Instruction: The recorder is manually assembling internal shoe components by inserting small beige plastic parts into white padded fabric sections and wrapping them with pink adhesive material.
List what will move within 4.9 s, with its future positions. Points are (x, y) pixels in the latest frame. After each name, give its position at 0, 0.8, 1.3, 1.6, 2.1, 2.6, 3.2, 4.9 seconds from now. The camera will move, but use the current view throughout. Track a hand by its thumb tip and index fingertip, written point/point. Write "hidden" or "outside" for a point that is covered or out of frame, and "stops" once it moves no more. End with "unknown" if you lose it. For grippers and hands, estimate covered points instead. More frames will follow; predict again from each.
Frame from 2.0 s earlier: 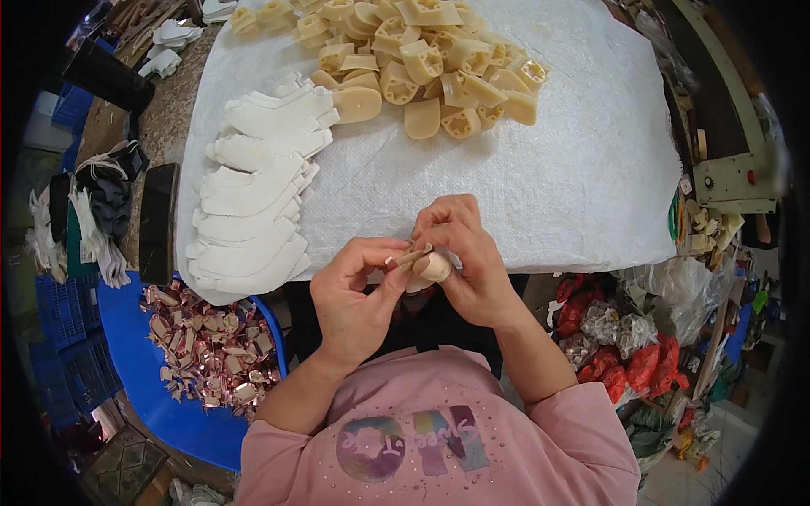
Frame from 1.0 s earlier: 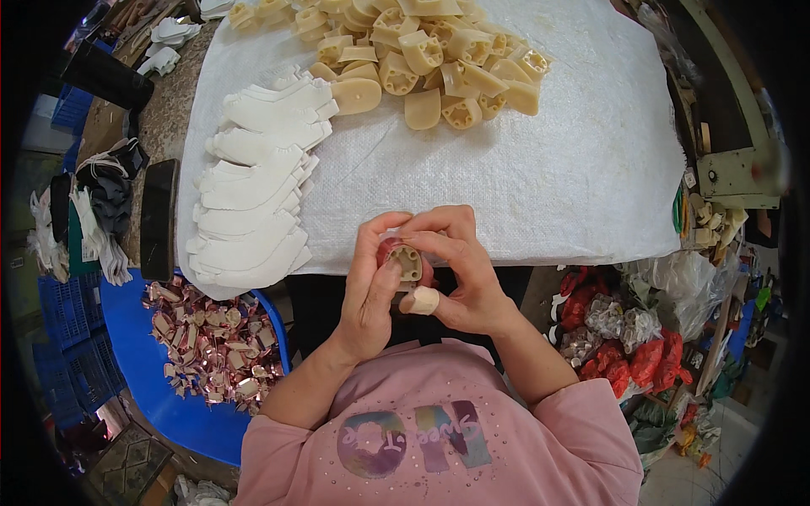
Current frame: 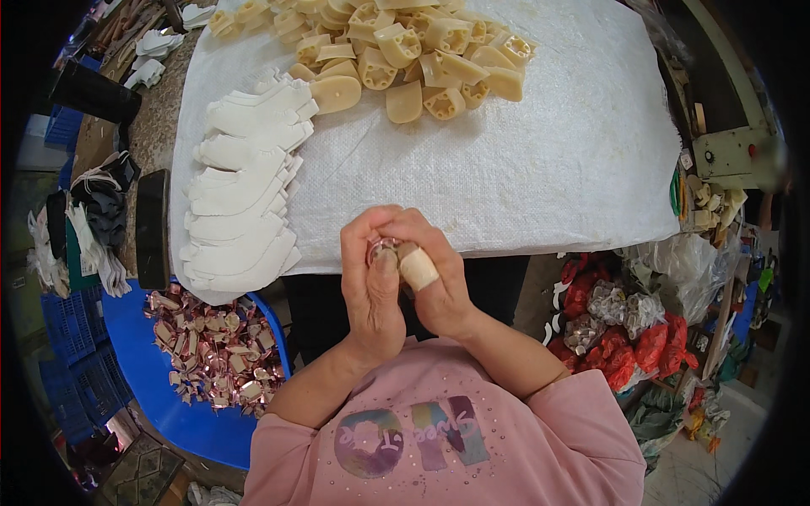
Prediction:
beige heel with shiny pink wrap: (387, 258) (398, 248) (400, 259) (399, 261) (387, 252) (313, 266) hidden hidden
left hand: (377, 255)/(376, 206) (411, 274)/(386, 216) (415, 266)/(388, 234) (422, 263)/(386, 245) (404, 245)/(374, 242) (326, 265)/(285, 257) (218, 315)/(187, 301) (227, 276)/(197, 260)
right hand: (402, 261)/(380, 227) (422, 235)/(409, 227) (407, 236)/(404, 228) (411, 232)/(392, 237) (400, 234)/(383, 219) (392, 207)/(368, 186) (289, 250)/(263, 236) (280, 230)/(269, 220)

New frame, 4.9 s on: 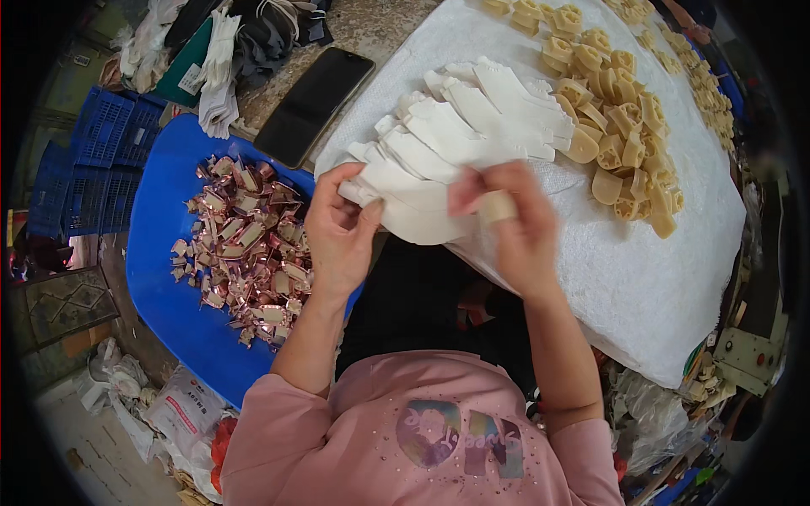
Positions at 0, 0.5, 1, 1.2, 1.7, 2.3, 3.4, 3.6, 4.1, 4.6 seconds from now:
white and pink curved wrap strip: (408, 218) (523, 239) (536, 229) (532, 229) (532, 233) (535, 238) (541, 268) (550, 263) (541, 278) (554, 289)
beige plastic heel block: hidden hidden hidden (604, 240) (581, 227) (585, 256) (567, 293) (571, 281) (553, 277) (560, 293)
beige plastic heel block: hidden hidden hidden hidden (598, 208) (569, 217) stops
beige plastic heel block: hidden hidden hidden (629, 201) (589, 187) (551, 193) stops
beige plastic heel block: (662, 221) (662, 221) (648, 233) (641, 237) (639, 251) stops
beige plastic heel block: hidden hidden hidden (637, 198) (623, 213) stops
left hand: (383, 201)/(360, 163) (506, 275)/(513, 227) (539, 234)/(545, 212) (518, 214)/(537, 204) (514, 213)/(535, 212) (519, 221)/(536, 224) (553, 278)/(559, 264) (554, 271)/(559, 257) (544, 285)/(548, 267) (557, 294)/(558, 281)
right hand: (493, 208)/(492, 193) (548, 276)/(566, 251) (645, 217)/(663, 197) (611, 243)/(619, 228) (587, 241)/(596, 210) (581, 270)/(604, 252) (563, 289)/(596, 289) (561, 290)/(590, 286) (547, 301)/(556, 294) (550, 310)/(563, 298)

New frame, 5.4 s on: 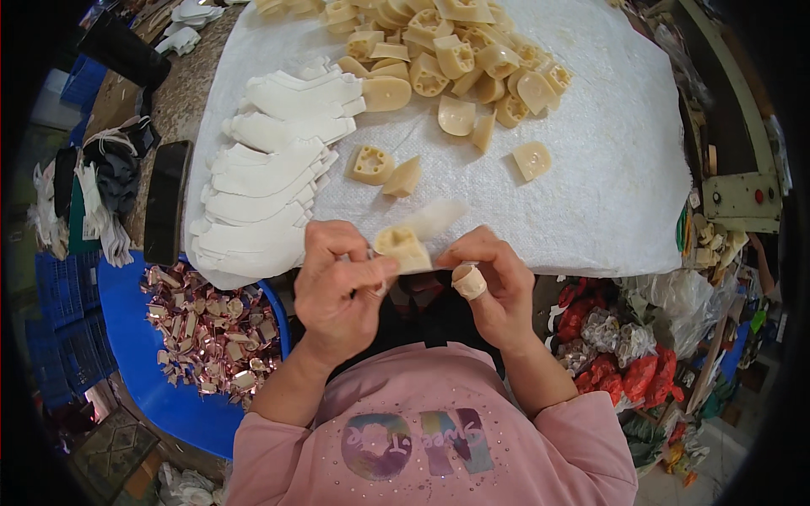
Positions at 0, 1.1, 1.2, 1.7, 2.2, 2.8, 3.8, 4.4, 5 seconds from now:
white and pink curved wrap strip: (428, 223) (441, 290) (446, 294) (432, 259) (423, 275) (414, 277) (403, 265) (390, 257) (400, 250)
beige plastic heel block: (401, 248) (441, 298) (441, 300) (428, 275) (436, 279) (434, 275) (416, 285) (407, 262) (417, 260)
left hand: (392, 267)/(391, 266) (430, 300)/(420, 305) (437, 302)/(423, 307) (416, 273)/(408, 257) (431, 277)/(420, 266) (416, 306)/(424, 241) (397, 275)/(392, 225) (320, 254)/(393, 195) (387, 297)/(384, 201)
right hand: (448, 280)/(453, 263) (445, 289)/(431, 252) (438, 297)/(426, 256) (447, 264)/(434, 244) (437, 270)/(443, 262) (433, 293)/(433, 239) (419, 292)/(390, 261) (440, 258)/(416, 223) (397, 284)/(403, 229)

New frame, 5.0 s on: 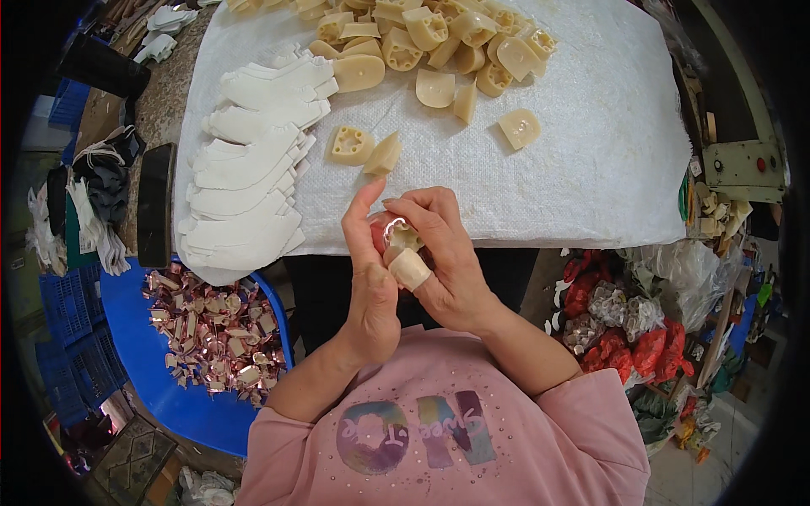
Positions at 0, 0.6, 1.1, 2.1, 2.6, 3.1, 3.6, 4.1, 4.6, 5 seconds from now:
white and pink curved wrap strip: (383, 230) (371, 233) (399, 267) (412, 273) (381, 247) (182, 350) hidden hidden hidden hidden
beige plastic heel block: (401, 239) (392, 238) (403, 244) (407, 254) (365, 248) (175, 350) hidden hidden hidden hidden
white and pink curved wrap strip: hidden hidden hidden hidden hidden hidden (236, 257) (339, 146) (322, 232) (328, 220)
beige plastic heel block: (383, 154) (383, 154) (383, 154) (383, 154) (383, 154) (383, 154) (383, 154) (383, 154) (383, 154) (396, 141)
left hand: (365, 279)/(365, 182) (328, 263)/(363, 176) (418, 265)/(396, 212) (429, 251)/(394, 227) (379, 242)/(342, 224) (183, 345)/(159, 345) (206, 259)/(190, 241) (210, 238)/(180, 233) (294, 227)/(330, 196) (285, 223)/(325, 195)
right hand: (384, 266)/(387, 209) (416, 233)/(413, 201) (434, 208)/(411, 227) (429, 230)/(399, 224) (424, 201)/(394, 182) (323, 238)/(287, 216) (265, 271)/(253, 260) (348, 167)/(347, 147) (375, 232)/(380, 198) (410, 161)/(421, 143)

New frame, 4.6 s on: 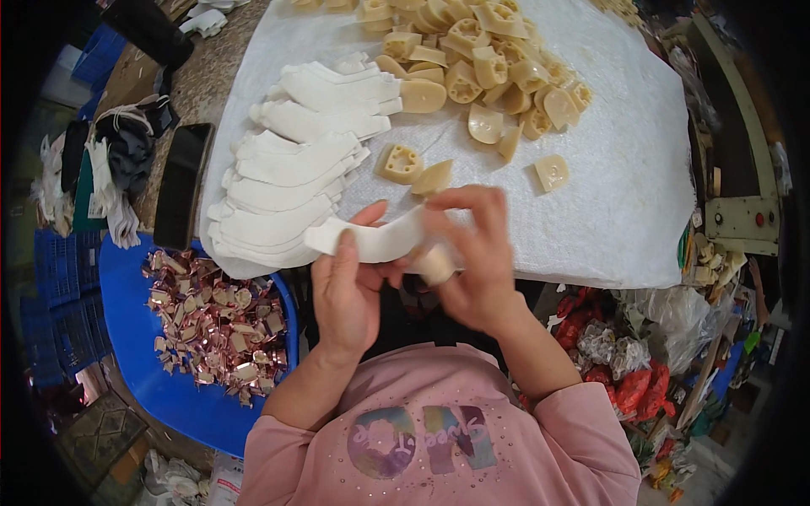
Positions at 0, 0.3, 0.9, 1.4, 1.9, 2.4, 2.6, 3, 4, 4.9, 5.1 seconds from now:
white and pink curved wrap strip: (370, 240) (374, 230) (405, 231) (411, 240) (400, 252) (411, 246) (416, 249) (427, 256) (427, 216) (456, 260) (449, 278)
beige plastic heel block: (433, 178) (446, 166) (507, 191) (475, 266) (456, 269) (448, 254) (441, 248) (448, 247) (405, 239) (462, 267) (451, 268)
beige plastic heel block: (401, 163) (406, 169) (464, 185) stops
left hand: (342, 231)/(377, 207) (333, 225)/(372, 205) (373, 221)/(411, 210) (410, 238)/(443, 226) (416, 252)/(446, 231) (397, 253)/(409, 232) (408, 254)/(413, 237) (426, 267)/(434, 243) (404, 259)/(404, 259) (446, 282)/(454, 280) (445, 281)/(432, 280)
right hand: (421, 249)/(434, 218) (454, 186)/(467, 172) (523, 218)/(512, 183) (477, 265)/(497, 250) (459, 267)/(470, 254) (459, 265)/(462, 249) (457, 273)/(456, 262) (460, 265)/(454, 252) (445, 291)/(457, 267) (481, 275)/(461, 258) (480, 264)/(463, 253)

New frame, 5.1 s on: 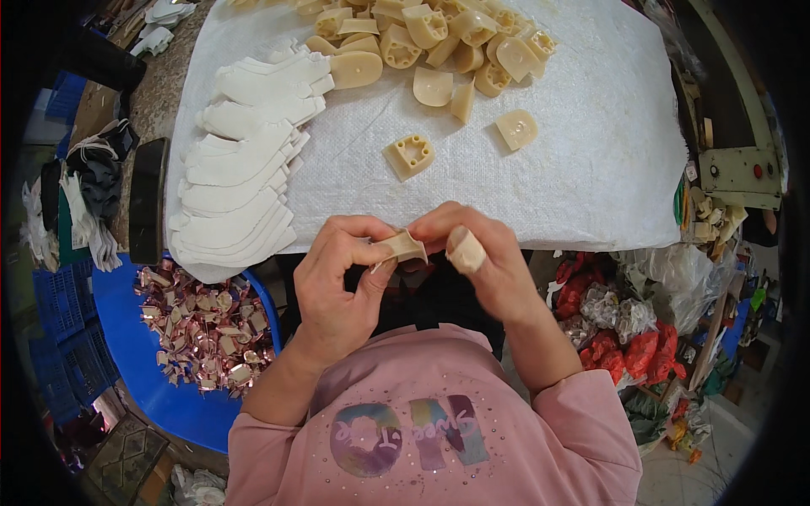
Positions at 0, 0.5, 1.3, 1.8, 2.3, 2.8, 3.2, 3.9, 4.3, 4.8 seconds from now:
white and pink curved wrap strip: (405, 257) (419, 266) (411, 252) (404, 238) (393, 239) (390, 250) (386, 231) (395, 268) (402, 275) (420, 268)
beige plastic heel block: (401, 247) (412, 258) (423, 260) (426, 237) (402, 263) (406, 268) (394, 249) (409, 244) (412, 253) (413, 249)
left hand: (401, 261)/(386, 262) (412, 265)/(402, 261) (416, 255)/(406, 248) (408, 289)/(400, 230) (378, 252)/(385, 190) (384, 262)/(388, 204) (387, 245)/(380, 190) (416, 268)/(395, 211) (416, 265)/(409, 224) (431, 256)/(397, 231)
right hand: (436, 239)/(419, 228) (410, 241)/(401, 227) (415, 252)/(427, 237) (427, 267)/(421, 201) (402, 265)/(396, 222) (400, 266)/(376, 246) (412, 253)/(385, 214) (433, 222)/(417, 215) (419, 231)/(416, 233) (432, 214)/(408, 216)

